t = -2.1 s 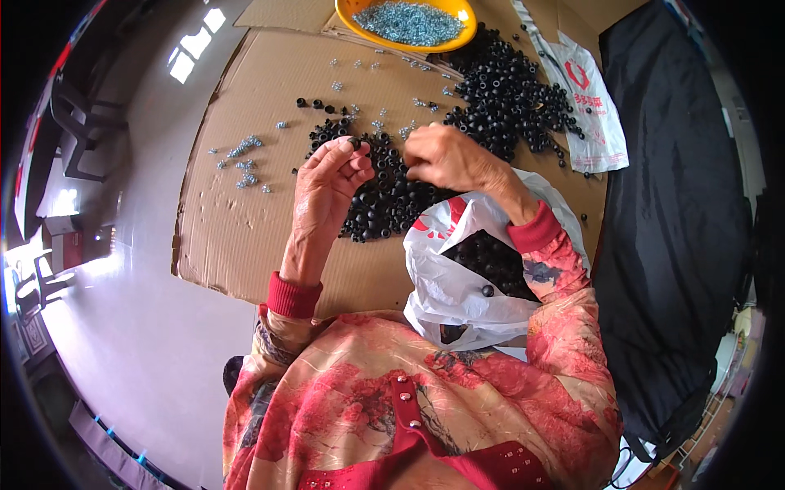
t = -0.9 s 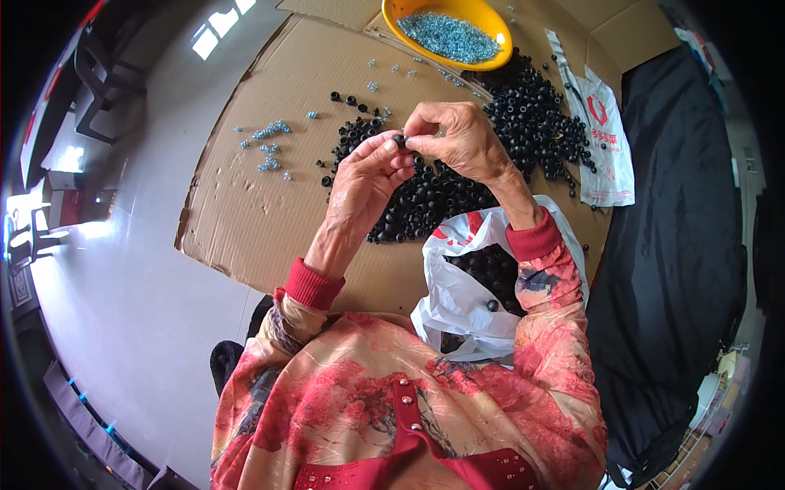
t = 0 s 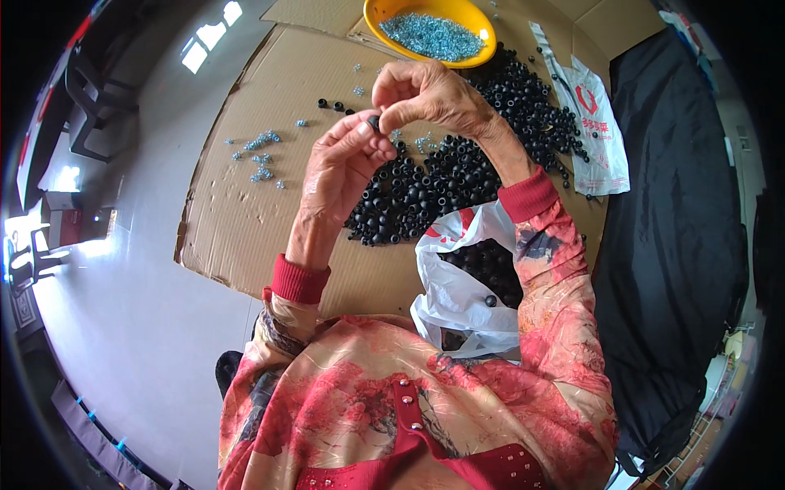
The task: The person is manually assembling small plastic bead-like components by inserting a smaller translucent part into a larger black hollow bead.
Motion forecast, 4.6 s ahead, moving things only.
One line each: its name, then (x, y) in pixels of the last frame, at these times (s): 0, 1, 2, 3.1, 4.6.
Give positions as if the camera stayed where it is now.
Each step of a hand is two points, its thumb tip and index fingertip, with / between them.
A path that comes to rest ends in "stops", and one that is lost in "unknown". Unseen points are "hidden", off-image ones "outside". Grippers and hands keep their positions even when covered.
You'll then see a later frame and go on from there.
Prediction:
black hollow bead: (374, 121) (350, 124) (355, 120) (404, 112) (424, 127)
small black plastic cap: hidden hidden (390, 127) (423, 114) (436, 126)
left hand: (363, 125)/(379, 116) (335, 126)/(349, 120) (340, 125)/(353, 115) (389, 114)/(404, 106) (408, 129)/(418, 118)
right hand: (383, 130)/(383, 111) (398, 136)/(400, 136) (395, 133)/(392, 123) (432, 122)/(430, 106) (446, 122)/(443, 118)

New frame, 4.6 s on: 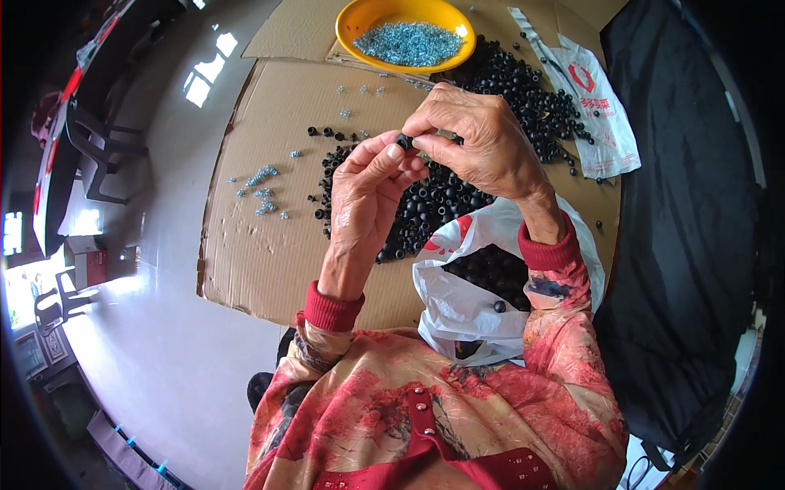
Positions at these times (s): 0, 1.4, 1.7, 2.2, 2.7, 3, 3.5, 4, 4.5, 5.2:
black hollow bead: (404, 142) (419, 148) (420, 151) (424, 153) (423, 150) (426, 151) (427, 153) (423, 149) (422, 153) (501, 209)
small black plastic cap: (411, 141) (425, 140) (427, 145) (429, 148) (432, 142) (434, 142) (433, 145) (425, 141) hidden hidden
left hand: (388, 147)/(397, 134) (404, 156)/(417, 137) (406, 157)/(419, 139) (408, 161)/(421, 141) (414, 159)/(419, 143) (414, 155)/(424, 144) (414, 157)/(426, 147) (408, 150)/(414, 142) (404, 155)/(412, 147) (432, 177)/(441, 165)
right hand: (420, 136)/(417, 131) (431, 147)/(428, 133) (431, 151)/(431, 137) (436, 151)/(432, 138) (438, 145)/(437, 137) (440, 146)/(437, 137) (438, 146)/(435, 138) (429, 164)/(432, 138) (426, 162)/(428, 150) (500, 222)/(511, 206)

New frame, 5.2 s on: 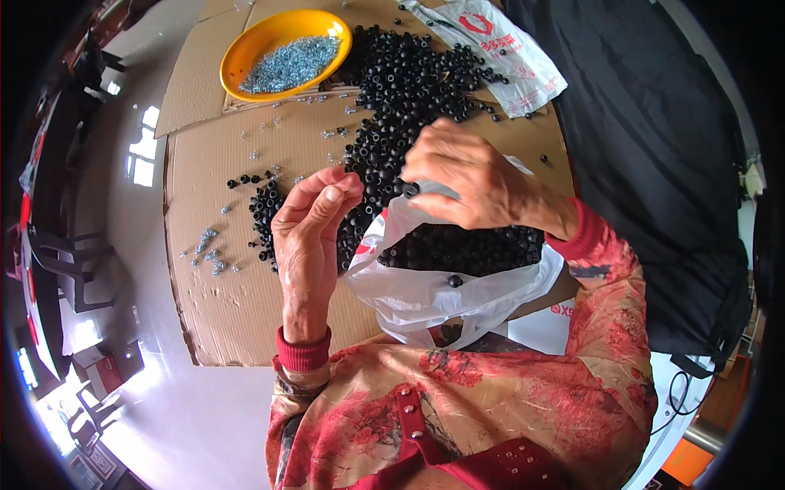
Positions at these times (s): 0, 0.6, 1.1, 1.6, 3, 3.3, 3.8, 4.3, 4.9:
black hollow bead: (255, 179) (255, 179) (255, 179) (255, 179) hidden (260, 177) (277, 177) (286, 183) (299, 182)
round black bead: (543, 159) hidden hidden (491, 111) hidden hidden hidden hidden hidden
left hand: (330, 188)/(338, 171) (366, 206)/(367, 191) (358, 203)/(360, 193) (348, 192)/(351, 186) (259, 214)/(261, 209) (247, 199)/(254, 190) (267, 185)/(282, 166) (276, 188)/(289, 168) (293, 186)/(306, 169)
right hand: (415, 202)/(417, 182) (540, 150)/(543, 147) (531, 119)/(533, 114) (495, 116)/(491, 108) (262, 169)/(264, 165) (271, 176)/(269, 166) (297, 177)/(290, 166) (301, 184)/(279, 173) (312, 188)/(298, 173)

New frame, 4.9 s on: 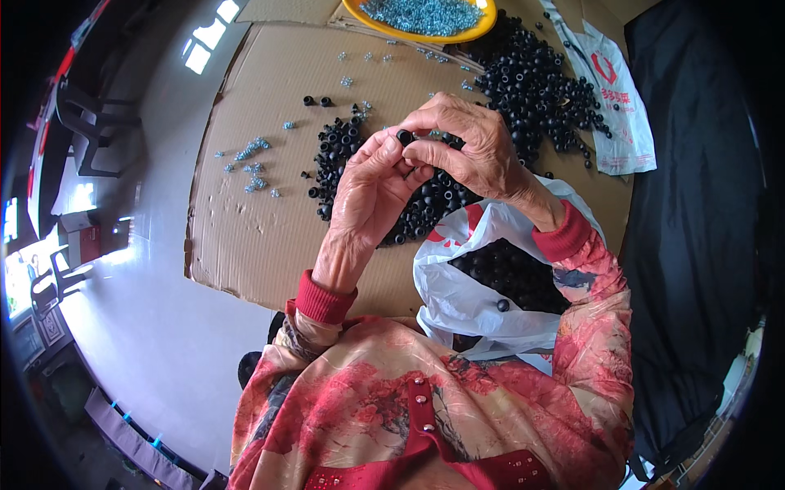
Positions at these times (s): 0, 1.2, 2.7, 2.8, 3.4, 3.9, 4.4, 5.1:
black hollow bead: (405, 137) (339, 132) (375, 132) (370, 126) (371, 125) (364, 120) (327, 118) (319, 120)
small translucent blue insert: hidden hidden (377, 130) (374, 124) (373, 124) (349, 119) (328, 116) (321, 117)
left hand: (389, 136)/(409, 125) (325, 136)/(340, 126) (368, 138)/(384, 125) (357, 130)/(372, 116) (357, 128)/(373, 112) (354, 127)/(368, 111) (316, 125)/(329, 109) (308, 127)/(320, 110)
right hand: (413, 149)/(407, 127) (395, 121)/(395, 117) (386, 129)/(387, 124) (383, 121)/(382, 115) (386, 122)/(382, 113) (379, 121)/(376, 112) (411, 130)/(411, 128) (388, 136)/(387, 135)

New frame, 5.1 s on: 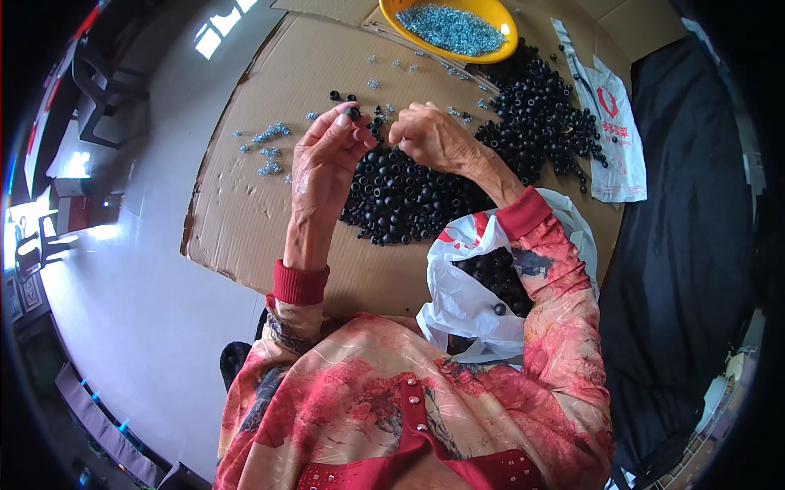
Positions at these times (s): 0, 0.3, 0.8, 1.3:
black hollow bead: (352, 113) (355, 114) (395, 123) (406, 122)
small translucent blue insert: (352, 111) (355, 113) (396, 122) (407, 121)
left hand: (339, 118)/(351, 105) (342, 119)/(356, 105) (381, 126)/(397, 114) (389, 125)/(408, 114)
right hand: (406, 141)/(404, 140) (398, 145)/(403, 147) (432, 111)/(416, 109) (437, 115)/(429, 108)

